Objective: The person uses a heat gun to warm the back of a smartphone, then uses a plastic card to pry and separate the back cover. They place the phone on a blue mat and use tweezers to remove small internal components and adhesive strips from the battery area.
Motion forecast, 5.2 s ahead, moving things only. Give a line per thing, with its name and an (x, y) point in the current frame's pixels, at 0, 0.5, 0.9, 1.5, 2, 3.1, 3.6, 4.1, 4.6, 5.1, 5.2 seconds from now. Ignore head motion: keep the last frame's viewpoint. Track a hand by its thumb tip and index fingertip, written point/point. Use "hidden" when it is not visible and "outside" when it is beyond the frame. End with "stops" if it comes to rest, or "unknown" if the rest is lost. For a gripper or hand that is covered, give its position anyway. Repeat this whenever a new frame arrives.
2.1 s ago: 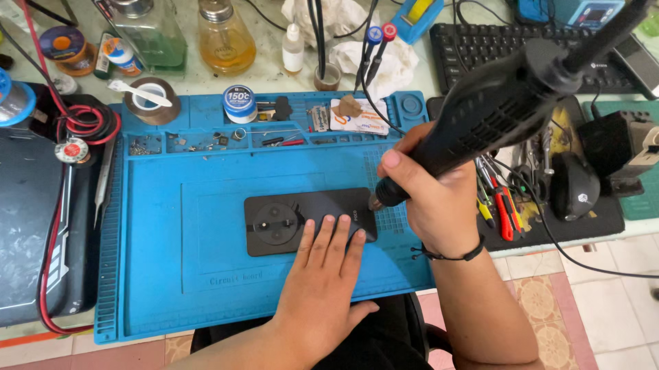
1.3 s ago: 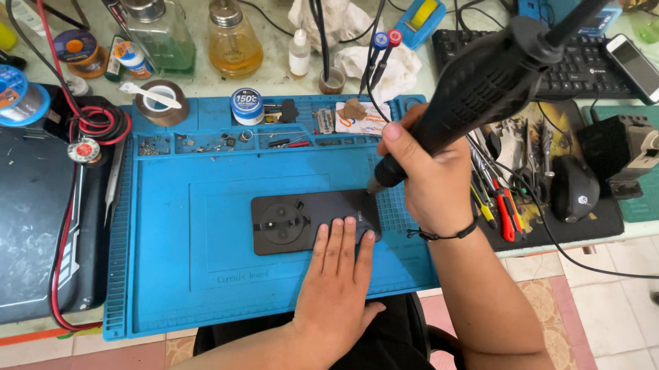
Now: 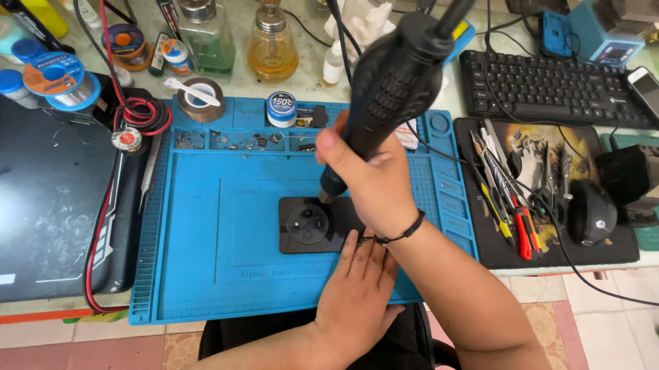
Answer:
black heat gun: (389, 95) (336, 93) (290, 95) (274, 102) (289, 103) (282, 180) (359, 175) (442, 178) (513, 175) (524, 165) (509, 165)
left hand: (397, 313)/(390, 250) (402, 315)/(389, 249) (402, 313)/(392, 251) (404, 313)/(392, 255) (408, 316)/(400, 251) (409, 302)/(397, 241) (345, 314)/(327, 285) (347, 300)/(329, 230) (361, 296)/(338, 235) (390, 319)/(371, 236) (391, 318)/(371, 236)
right hand: (324, 139)/(331, 139) (279, 139)/(293, 134) (247, 149)/(266, 150) (239, 170)/(260, 163) (247, 169)/(268, 165) (249, 252)/(265, 226) (308, 235)/(318, 214) (374, 225)/(378, 209) (434, 212)/(436, 198) (441, 198)/(443, 188) (430, 198)/(433, 190)

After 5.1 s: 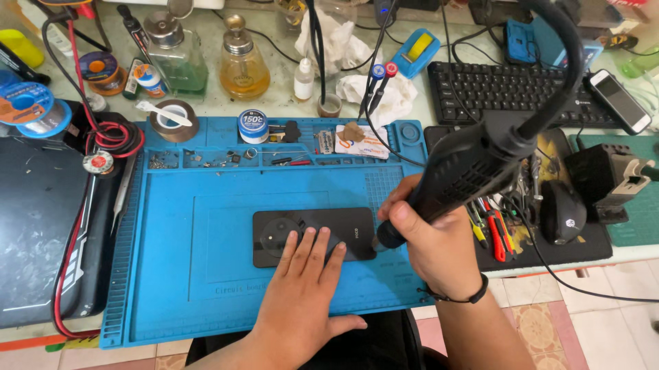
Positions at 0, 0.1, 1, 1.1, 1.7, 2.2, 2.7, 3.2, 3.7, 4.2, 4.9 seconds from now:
black heat gun: (465, 170) (451, 171) (438, 156) (433, 150) (373, 134) (335, 124) (306, 122) (282, 120) (229, 126) (207, 191) (303, 127)
left hand: (361, 328)/(338, 246) (362, 327)/(338, 246) (376, 341)/(365, 254) (374, 340)/(362, 254) (379, 334)/(361, 255) (377, 331)/(361, 260) (374, 334)/(363, 261) (372, 339)/(366, 263) (373, 336)/(364, 269) (377, 334)/(371, 256) (268, 261)/(158, 197)
right hand: (393, 206)/(397, 196) (381, 206)/(387, 198) (375, 185)/(377, 183) (373, 183)/(375, 180) (318, 177)/(328, 174) (281, 179)/(292, 175) (256, 181)/(267, 173) (235, 172)/(251, 162) (186, 191)/(209, 184) (174, 261)/(192, 242) (254, 208)/(254, 190)

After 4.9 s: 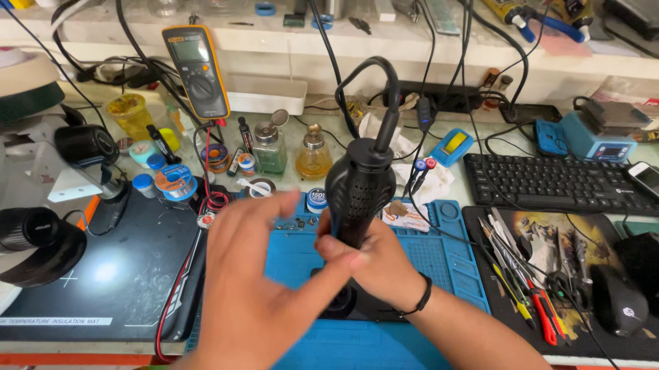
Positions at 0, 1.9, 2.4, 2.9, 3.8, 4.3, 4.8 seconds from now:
black smartphone: (360, 300) (360, 300) (360, 300) (373, 295) (387, 246) (384, 240) (371, 241)
left hand: (336, 266)/(287, 221) (373, 279)/(360, 265) (377, 321)/(370, 282) (375, 323)/(370, 281) (385, 231)/(386, 223) (384, 239)/(389, 228) (374, 236)/(377, 222)
right hand: (323, 244)/(323, 234) outside (365, 62)/(361, 55) (395, 331)/(386, 271) (402, 230)/(395, 219) (401, 237)/(393, 237) (417, 234)/(411, 214)

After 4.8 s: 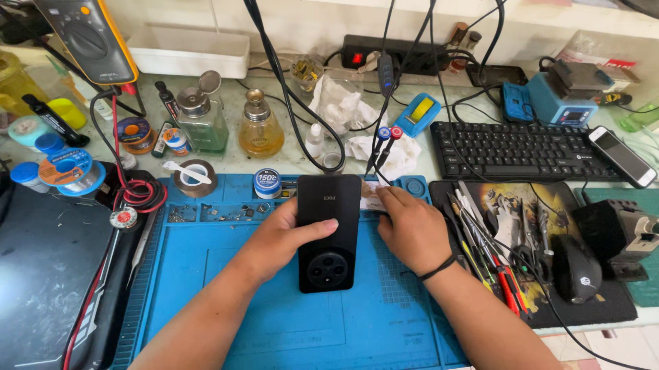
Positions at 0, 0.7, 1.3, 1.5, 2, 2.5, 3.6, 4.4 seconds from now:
black smartphone: (328, 233) (325, 235) (328, 235) (336, 233) (345, 236) (345, 234) (342, 230) (354, 244)
white plastic card printed 'Product Certificate': hidden hidden (431, 183) (390, 209) (387, 217) (390, 216) (390, 214) (394, 230)
left hand: (332, 226)/(337, 206) (334, 228)/(337, 200) (336, 227)/(338, 204) (340, 229)/(343, 206) (346, 233)/(348, 211) (313, 250)/(299, 227) outside (351, 237)/(348, 207)
right hand: (383, 217)/(376, 194) (382, 223)/(381, 207) (406, 204)/(404, 195) (380, 224)/(372, 211) (361, 238)/(356, 221) (366, 238)/(362, 223) (365, 232)/(364, 212) (360, 250)/(358, 223)

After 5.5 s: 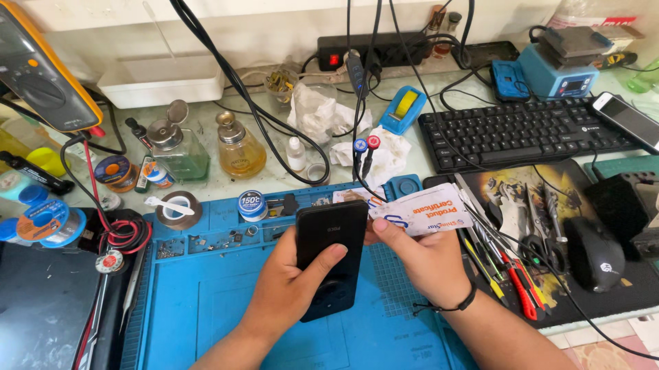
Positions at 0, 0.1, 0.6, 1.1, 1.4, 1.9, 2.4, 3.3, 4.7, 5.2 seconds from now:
black smartphone: (329, 259) (329, 258) (326, 256) (321, 252) (320, 252) (299, 236) (269, 221) (269, 228) (285, 226) (337, 247)
white plastic card printed 'Product Certificate': (422, 211) (422, 210) (403, 215) (386, 224) (388, 219) (366, 233) (356, 238) (355, 250) (361, 247) (378, 251)
left hand: (339, 251)/(333, 227) (339, 251)/(333, 229) (330, 245)/(330, 221) (325, 241)/(325, 215) (322, 240)/(322, 217) (295, 222)/(294, 200) (258, 204)/(258, 185) (267, 205)/(239, 207) (262, 208)/(249, 201) (257, 211)/(328, 238)
right hand: (382, 225)/(378, 217) (381, 224)/(379, 221) (368, 242)/(372, 226) (360, 256)/(362, 241) (359, 250)/(361, 234) (345, 266)/(349, 258) (339, 271)/(340, 264) (335, 267)/(344, 256) (343, 258)/(347, 233) (391, 205)/(382, 177)

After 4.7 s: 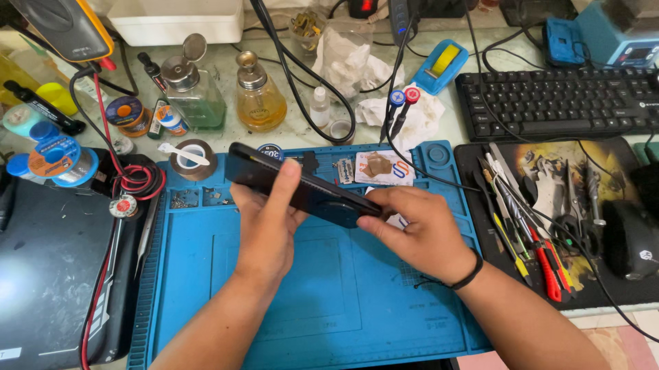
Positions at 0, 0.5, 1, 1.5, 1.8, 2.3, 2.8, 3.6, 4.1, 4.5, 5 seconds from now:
black smartphone: (306, 187) (360, 213) (365, 200) (363, 192) (364, 187) (342, 171) (335, 170) (314, 156) (156, 115) (142, 124) (143, 116)
black phone back cover: hidden hidden hidden (397, 211) (421, 202) (408, 186) (404, 178) (404, 179) (342, 239) (270, 228) (182, 250)
white plastic card printed 'Product Certificate': (391, 214) (410, 219) stops
left hand: (284, 165)/(268, 158) (279, 167)/(352, 203) (347, 216)/(361, 190) (349, 236)/(357, 186) (352, 231)/(351, 180) (336, 211)/(329, 165) (335, 207)/(323, 165) (305, 177)/(296, 147) (172, 138)/(145, 113) (158, 140)/(130, 116) (159, 145)/(133, 112)
right hand: (364, 226)/(370, 199) (423, 173)/(415, 142) (406, 172)/(414, 135) (420, 190)/(427, 127) (427, 186)/(404, 147) (419, 177)/(409, 143) (419, 173)/(411, 140) (416, 174)/(408, 144) (336, 227)/(325, 182) (263, 260)/(242, 188) (214, 275)/(191, 205)

